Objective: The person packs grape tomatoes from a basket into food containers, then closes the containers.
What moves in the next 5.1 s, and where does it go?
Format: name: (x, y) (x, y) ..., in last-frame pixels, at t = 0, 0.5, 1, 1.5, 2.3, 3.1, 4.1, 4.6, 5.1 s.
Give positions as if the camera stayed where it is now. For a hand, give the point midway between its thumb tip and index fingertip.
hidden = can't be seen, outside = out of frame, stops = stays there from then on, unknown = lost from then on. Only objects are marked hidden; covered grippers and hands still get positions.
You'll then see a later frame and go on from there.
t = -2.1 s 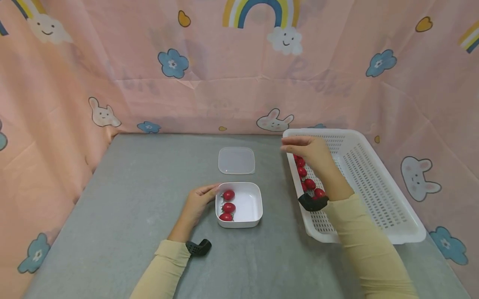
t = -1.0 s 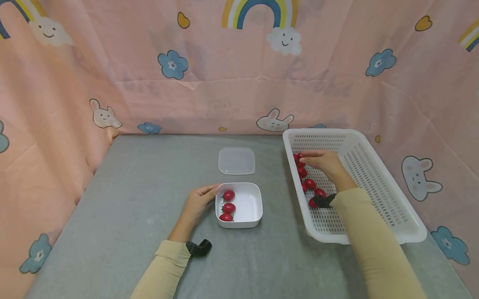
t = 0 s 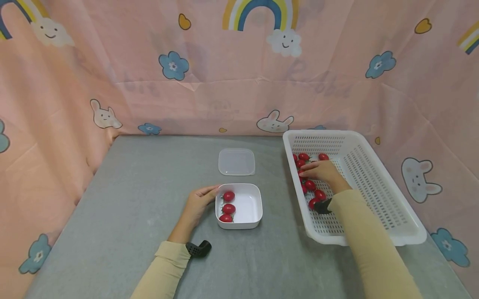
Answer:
red grape tomato: (302, 173) (304, 153) (287, 148) (264, 158) (239, 174) (227, 196) (225, 201) stops
right hand: (307, 169) (310, 150) (294, 143) (271, 153) (246, 171) (233, 194) (241, 171) (276, 144) (313, 138)

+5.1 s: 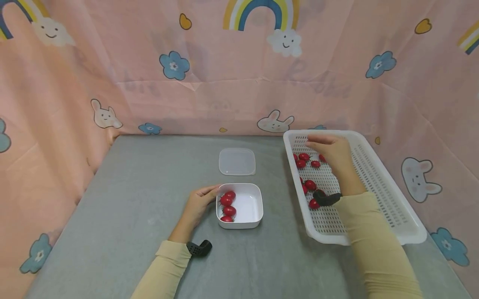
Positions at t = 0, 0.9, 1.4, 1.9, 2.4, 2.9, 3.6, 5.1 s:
red grape tomato: (315, 164) (315, 164) (315, 164) (316, 165) (314, 152) (304, 144) (285, 144) (237, 176)
right hand: (314, 138) (325, 153) (322, 158) (323, 163) (320, 150) (310, 142) (291, 142) (243, 176)

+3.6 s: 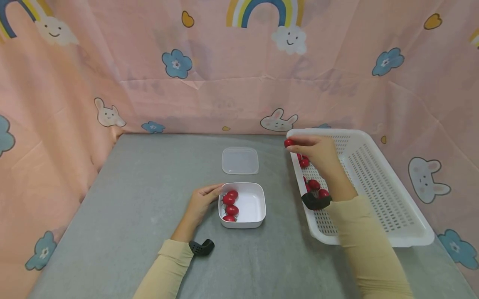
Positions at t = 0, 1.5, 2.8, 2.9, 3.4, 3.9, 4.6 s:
red grape tomato: (289, 144) (240, 176) (236, 194) (237, 194) (236, 195) (239, 202) (240, 202)
right hand: (295, 141) (245, 176) (244, 193) (244, 194) (244, 196) (244, 195) (240, 181)

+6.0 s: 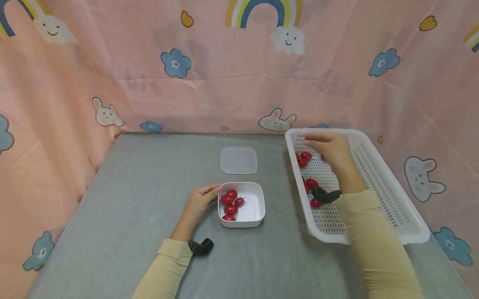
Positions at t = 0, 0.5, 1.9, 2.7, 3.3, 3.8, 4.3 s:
red grape tomato: (302, 163) (302, 163) (302, 163) (303, 163) (302, 162) (303, 150) (301, 140)
right hand: (312, 137) (315, 145) (309, 156) (306, 161) (308, 160) (311, 147) (308, 136)

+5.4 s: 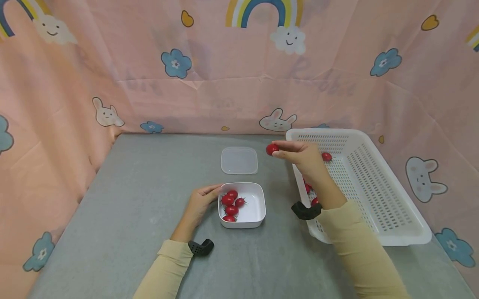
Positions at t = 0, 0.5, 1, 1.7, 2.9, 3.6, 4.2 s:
red grape tomato: (272, 149) (254, 164) (245, 175) (239, 192) (239, 194) stops
right hand: (280, 146) (262, 161) (254, 172) (245, 189) (244, 192) (246, 168) (279, 135)

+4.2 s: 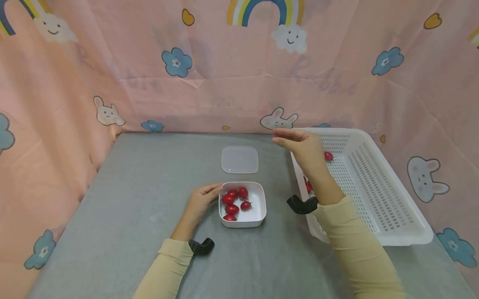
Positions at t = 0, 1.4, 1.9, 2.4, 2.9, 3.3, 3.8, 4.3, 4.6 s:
red grape tomato: (328, 156) (328, 156) (328, 156) (328, 156) (327, 156) (325, 157) (322, 157) (318, 147) (314, 140)
right hand: (279, 135) (332, 142) (335, 146) (335, 147) (333, 150) (332, 155) (329, 157) (326, 147) (322, 139)

